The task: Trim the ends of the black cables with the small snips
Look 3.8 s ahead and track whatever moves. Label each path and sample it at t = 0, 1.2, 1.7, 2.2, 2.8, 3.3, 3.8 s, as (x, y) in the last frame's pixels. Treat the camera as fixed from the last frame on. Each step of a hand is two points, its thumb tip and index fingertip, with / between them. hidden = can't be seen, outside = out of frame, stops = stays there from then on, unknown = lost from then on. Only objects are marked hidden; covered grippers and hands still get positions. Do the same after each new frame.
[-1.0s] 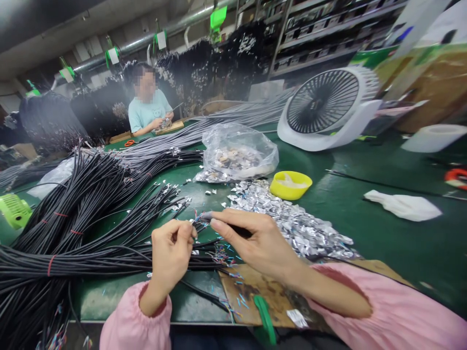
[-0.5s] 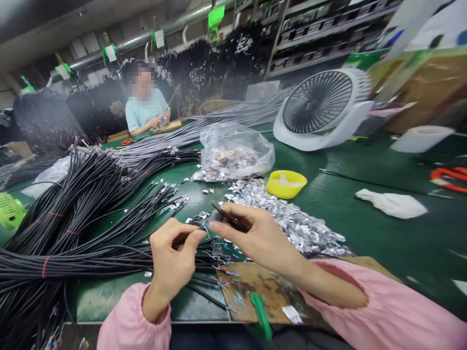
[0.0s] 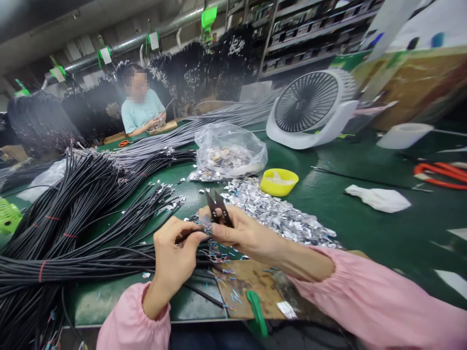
small black snips: (220, 212) (217, 213) (239, 204) (231, 222) (231, 224) (224, 224) (230, 216)
black cable with stripped end: (193, 231) (192, 221) (186, 224) (191, 227) (190, 227) (192, 224) (191, 220)
left hand: (200, 230)/(203, 235) (192, 222)/(194, 251) (189, 225)/(193, 251) (195, 229)/(199, 247) (196, 231)/(201, 244) (192, 227)/(199, 250) (194, 222)/(199, 239)
right hand: (205, 225)/(205, 226) (205, 214)/(207, 220) (216, 198)/(221, 204) (208, 216)/(209, 227) (209, 220)/(205, 226) (208, 222)/(206, 232) (207, 221)/(195, 209)

